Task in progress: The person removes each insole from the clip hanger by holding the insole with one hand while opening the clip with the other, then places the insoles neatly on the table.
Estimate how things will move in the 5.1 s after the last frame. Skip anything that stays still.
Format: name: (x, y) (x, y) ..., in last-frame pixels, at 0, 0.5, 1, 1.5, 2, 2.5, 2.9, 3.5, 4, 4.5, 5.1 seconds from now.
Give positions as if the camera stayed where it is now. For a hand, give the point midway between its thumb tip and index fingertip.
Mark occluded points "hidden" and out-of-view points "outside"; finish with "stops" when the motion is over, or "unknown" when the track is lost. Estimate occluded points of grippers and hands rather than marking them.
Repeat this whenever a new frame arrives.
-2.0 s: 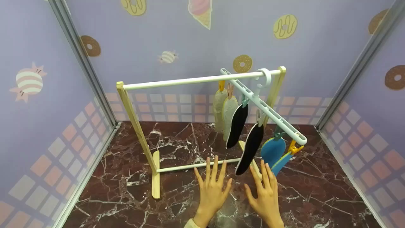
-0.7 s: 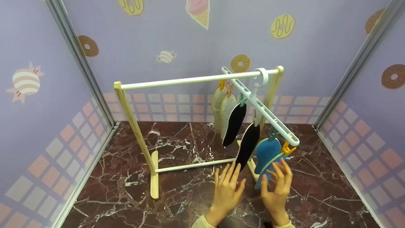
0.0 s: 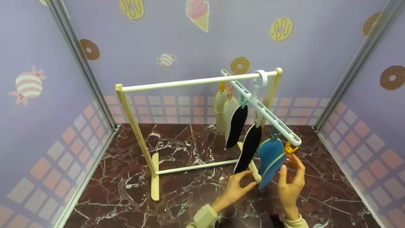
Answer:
blue insole: (271, 170) (271, 170) (273, 168) (271, 166) (271, 169) (271, 172) (271, 176) (272, 179) (271, 181) (269, 186) (263, 183)
left hand: (252, 174) (259, 171) (265, 171) (268, 171) (267, 173) (268, 177) (268, 178) (267, 179) (267, 182) (264, 182) (258, 181)
right hand: (285, 158) (295, 151) (296, 147) (293, 145) (287, 144) (283, 144) (283, 144) (282, 145) (281, 144) (289, 142) (289, 142)

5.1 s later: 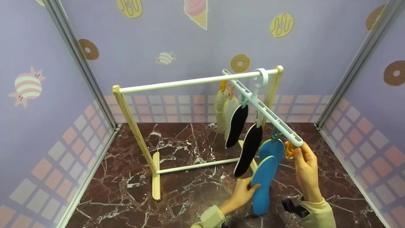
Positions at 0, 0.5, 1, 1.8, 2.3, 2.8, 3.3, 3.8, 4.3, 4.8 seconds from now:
blue insole: (263, 184) (252, 181) (242, 176) (218, 176) (207, 183) (201, 188) (199, 180) stops
left hand: (258, 180) (247, 178) (237, 173) (214, 169) (202, 175) (196, 177) (196, 172) (197, 171) (197, 171) (199, 167)

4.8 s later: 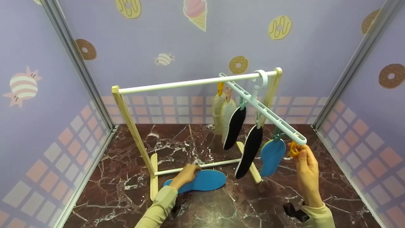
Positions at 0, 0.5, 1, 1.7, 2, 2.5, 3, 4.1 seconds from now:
left hand: (197, 169) (197, 169) (197, 170) (199, 169) (204, 168) (207, 168) (212, 166) (227, 170)

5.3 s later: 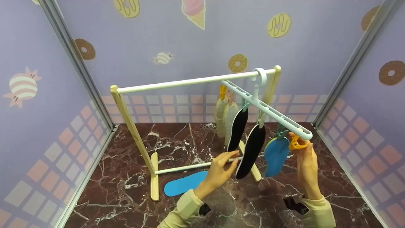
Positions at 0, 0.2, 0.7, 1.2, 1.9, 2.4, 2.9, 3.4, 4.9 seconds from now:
blue insole: (276, 156) (276, 156) (276, 156) (276, 156) (276, 156) (276, 156) (276, 156) (276, 156) (277, 165)
left hand: (236, 153) (240, 154) (250, 157) (255, 158) (257, 157) (259, 156) (260, 155) (260, 155) (266, 160)
right hand: (300, 135) (300, 134) (303, 132) (294, 130) (286, 131) (282, 128) (280, 127) (279, 127) (275, 127)

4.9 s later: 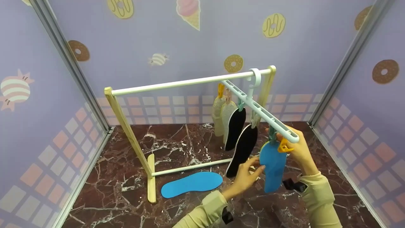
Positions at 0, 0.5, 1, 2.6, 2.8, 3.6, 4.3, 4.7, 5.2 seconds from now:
blue insole: (273, 165) (272, 167) (269, 168) (268, 172) (269, 173) (266, 174) (258, 174) (251, 174) (241, 175)
left hand: (262, 160) (261, 160) (259, 160) (259, 164) (259, 164) (255, 165) (248, 165) (240, 164) (232, 165)
right hand: (271, 127) (271, 127) (271, 131) (272, 129) (274, 130) (286, 123) (293, 120) stops

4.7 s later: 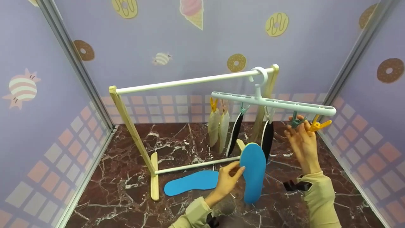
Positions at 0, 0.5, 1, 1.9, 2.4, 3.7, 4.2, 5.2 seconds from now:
blue insole: (253, 172) (244, 173) (237, 171) (217, 164) (208, 164) (200, 173) (198, 177) (198, 179)
left hand: (243, 163) (235, 164) (228, 162) (213, 154) (208, 152) (205, 160) (204, 164) (203, 164)
right hand: (297, 119) (298, 118) (300, 119) (294, 125) (291, 128) (291, 131) (291, 131) (294, 133)

